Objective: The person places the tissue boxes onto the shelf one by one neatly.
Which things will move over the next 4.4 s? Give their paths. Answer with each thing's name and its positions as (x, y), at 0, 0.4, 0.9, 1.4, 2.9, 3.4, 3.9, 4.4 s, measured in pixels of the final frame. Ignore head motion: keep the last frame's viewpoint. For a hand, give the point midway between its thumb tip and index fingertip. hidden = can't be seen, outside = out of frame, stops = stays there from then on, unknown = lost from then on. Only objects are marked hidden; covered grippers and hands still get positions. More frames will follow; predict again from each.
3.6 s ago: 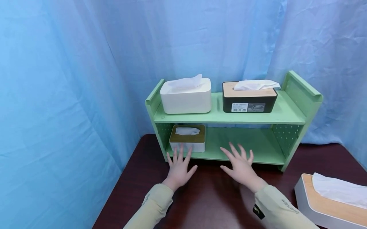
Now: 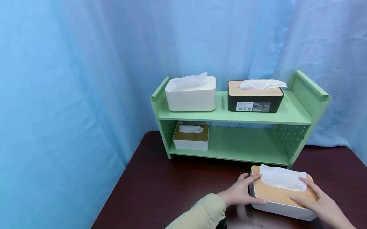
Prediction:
large white tissue box with wooden lid: (282, 192) (274, 191) (269, 192) (263, 192) (248, 158) (249, 154) (248, 150) (248, 149)
left hand: (264, 187) (259, 187) (252, 188) (246, 188) (233, 156) (233, 150) (233, 146) (227, 145)
right hand: (299, 184) (291, 182) (288, 191) (280, 191) (265, 158) (266, 151) (266, 147) (272, 148)

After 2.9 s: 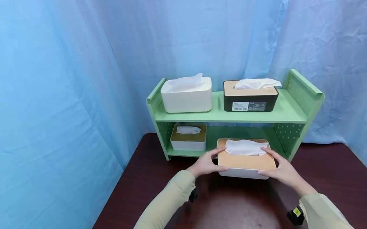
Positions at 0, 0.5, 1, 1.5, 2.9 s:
large white tissue box with wooden lid: (245, 158) (246, 153) (245, 149) (245, 148) (245, 140)
left hand: (230, 156) (230, 150) (231, 146) (224, 145) unknown
right hand: (262, 157) (263, 150) (263, 146) (269, 147) (264, 159)

